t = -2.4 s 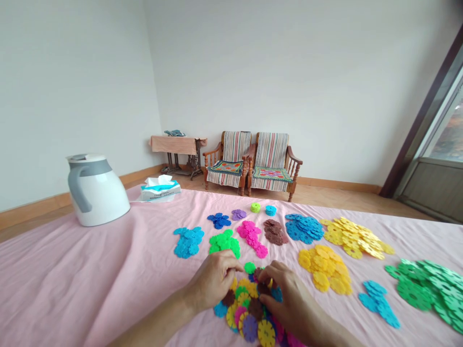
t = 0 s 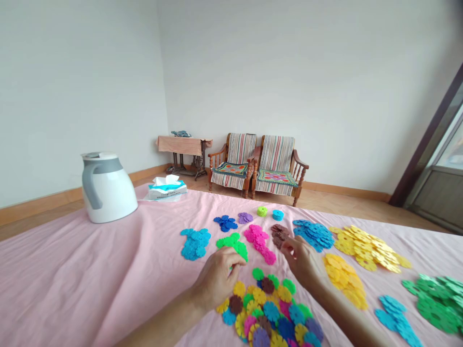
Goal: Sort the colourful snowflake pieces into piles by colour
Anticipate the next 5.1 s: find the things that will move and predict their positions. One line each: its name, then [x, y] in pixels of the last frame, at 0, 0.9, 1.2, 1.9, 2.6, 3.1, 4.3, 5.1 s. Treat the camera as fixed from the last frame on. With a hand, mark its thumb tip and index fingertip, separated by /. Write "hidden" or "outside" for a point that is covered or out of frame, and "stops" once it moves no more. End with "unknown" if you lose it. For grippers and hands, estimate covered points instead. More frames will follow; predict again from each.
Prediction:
brown snowflake piece: [236, 305] [236, 305] [236, 305] [236, 305] [236, 305] [236, 303] [289, 246] hidden
dark blue snowflake piece: hidden [259, 282] [258, 281] [227, 227] [227, 223] hidden hidden hidden
left hand: [236, 266]/[249, 269] [248, 279]/[255, 286] [248, 279]/[254, 287] [226, 231]/[228, 229] [225, 224]/[228, 223] [231, 322]/[238, 303] [234, 254]/[233, 257] [258, 302]/[264, 309]
right hand: [283, 251]/[282, 255] [268, 289]/[264, 282] [266, 287]/[263, 279] [298, 279]/[297, 276] [298, 285]/[293, 278] [299, 285]/[294, 278] [293, 247]/[292, 249] [304, 295]/[300, 291]

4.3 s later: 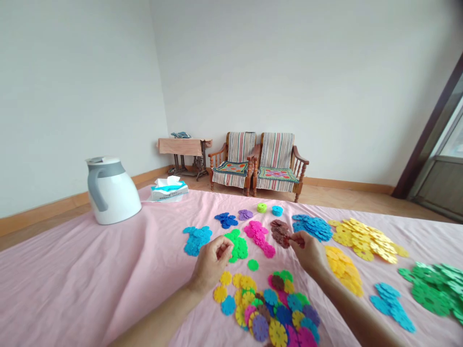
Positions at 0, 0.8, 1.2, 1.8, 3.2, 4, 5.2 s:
green snowflake piece: [287, 277] [293, 280] [264, 279] [229, 243] hidden hidden hidden
green snowflake piece: [277, 276] [277, 276] [279, 277] [283, 278] [276, 272] [231, 244] hidden
green snowflake piece: [252, 265] [252, 265] [252, 265] [252, 265] [250, 255] stops
left hand: [233, 248]/[233, 251] [257, 291]/[262, 298] [260, 283]/[261, 277] [228, 244]/[230, 245] [257, 272]/[259, 267] [230, 246]/[234, 242] [247, 261]/[245, 266]
right hand: [291, 240]/[290, 242] [301, 284]/[297, 281] [275, 281]/[273, 276] [283, 290]/[275, 286] [279, 277]/[277, 271] [295, 282]/[291, 280] [276, 278]/[275, 277]

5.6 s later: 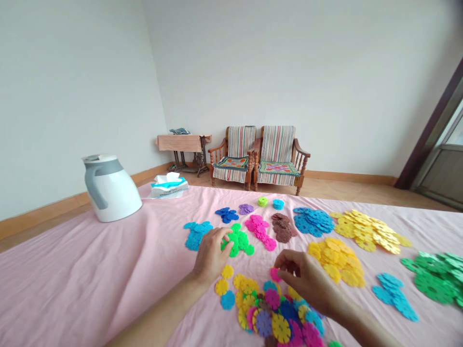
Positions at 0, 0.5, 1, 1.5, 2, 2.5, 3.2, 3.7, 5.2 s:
light blue snowflake piece: [270, 286] [270, 286] [270, 286] [246, 273] [223, 235] [206, 228] hidden hidden hidden
light blue snowflake piece: [227, 300] [227, 300] [227, 300] [227, 300] [227, 300] [227, 300] [233, 300] [194, 230] hidden
left hand: [231, 245]/[235, 238] [258, 279]/[262, 283] [238, 251]/[238, 258] [251, 288]/[256, 274] [218, 236]/[220, 242] [212, 246]/[212, 248] [235, 311]/[234, 296] [198, 231]/[199, 228] [234, 239]/[238, 237]
right hand: [284, 274]/[277, 273] [278, 289]/[267, 292] [273, 268]/[267, 266] [281, 263]/[278, 267] [282, 261]/[279, 265] [283, 262]/[279, 265] [284, 264]/[280, 264] [284, 263]/[279, 264] [279, 273]/[276, 268]

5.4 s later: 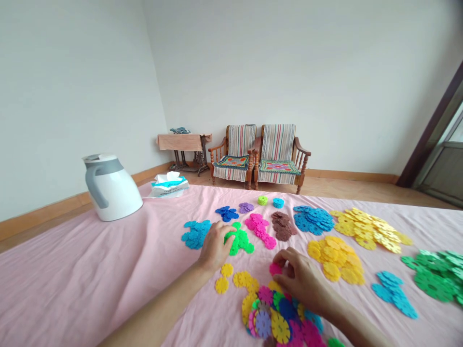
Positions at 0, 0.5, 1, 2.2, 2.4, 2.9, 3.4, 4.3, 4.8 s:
pink snowflake piece: [276, 269] [278, 268] [271, 253] hidden hidden hidden hidden hidden hidden
pink snowflake piece: [265, 294] [265, 294] [265, 294] [269, 255] [269, 243] hidden hidden hidden hidden
dark blue snowflake piece: hidden hidden [275, 296] [275, 296] [275, 296] [275, 296] [277, 294] [223, 210] [224, 210]
left hand: [234, 237]/[240, 233] [246, 251]/[257, 253] [233, 239]/[242, 239] [232, 240]/[241, 241] [232, 240]/[241, 242] [233, 240]/[242, 242] [235, 240]/[242, 240] [222, 211]/[224, 213] [221, 207]/[224, 205]
right hand: [281, 277]/[278, 271] [280, 275]/[280, 269] [274, 251]/[276, 254] [274, 256]/[274, 258] [275, 245]/[273, 246] [301, 314]/[284, 298] [292, 299]/[282, 295] [284, 245]/[284, 250] [285, 246]/[282, 249]

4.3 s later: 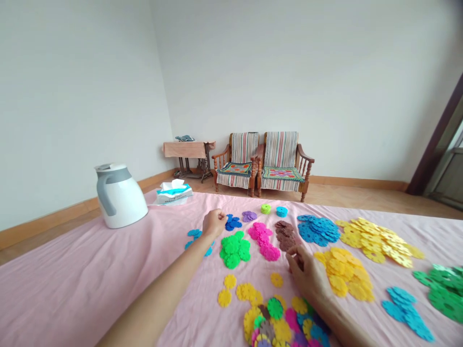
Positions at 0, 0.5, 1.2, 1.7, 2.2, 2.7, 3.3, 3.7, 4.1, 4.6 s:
yellow snowflake piece: [247, 291] [247, 291] [251, 292] [261, 271] [338, 261] hidden hidden hidden hidden hidden
yellow snowflake piece: [276, 280] [276, 280] [276, 280] [276, 280] [276, 280] [276, 278] [337, 257] hidden hidden hidden
left hand: [226, 220]/[227, 221] [225, 215]/[227, 213] [249, 298]/[254, 291] [261, 273]/[259, 270] [237, 238]/[235, 241] stops
right hand: [288, 256]/[288, 262] [289, 257]/[286, 261] [290, 258]/[287, 261] [266, 275]/[265, 278] [337, 262]/[336, 264] [281, 283]/[275, 279] [337, 259]/[340, 265] [317, 251]/[319, 241] [316, 255]/[321, 251] [317, 261]/[319, 260]

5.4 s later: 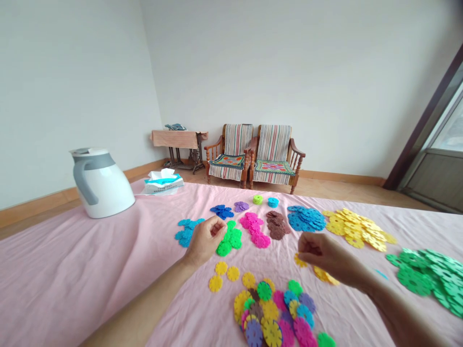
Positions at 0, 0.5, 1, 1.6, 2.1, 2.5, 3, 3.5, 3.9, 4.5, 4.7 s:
yellow snowflake piece: [300, 259] [323, 255] hidden hidden hidden hidden hidden hidden hidden hidden hidden
yellow snowflake piece: [232, 273] [232, 273] [232, 273] [233, 274] [245, 267] [281, 244] [330, 239] hidden hidden hidden hidden
yellow snowflake piece: hidden [268, 284] [268, 284] [268, 284] [268, 284] [268, 284] [268, 284] [270, 284] [304, 250] hidden hidden
left hand: [228, 229]/[227, 232] [227, 229]/[226, 233] [228, 284]/[234, 273] [228, 285]/[237, 271] [244, 269]/[242, 263] [246, 253]/[242, 252] [236, 239]/[233, 243] [240, 267]/[244, 270] [239, 259]/[242, 265] [241, 264]/[243, 270] [241, 264]/[243, 270]
right hand: [304, 262]/[308, 263] [324, 255]/[324, 254] [288, 258]/[289, 263] [280, 264]/[279, 268] [261, 270]/[258, 268] [287, 245]/[287, 248] [316, 239]/[315, 242] [283, 293]/[270, 284] [308, 248]/[307, 250] [289, 283]/[274, 274] [283, 296]/[265, 286]

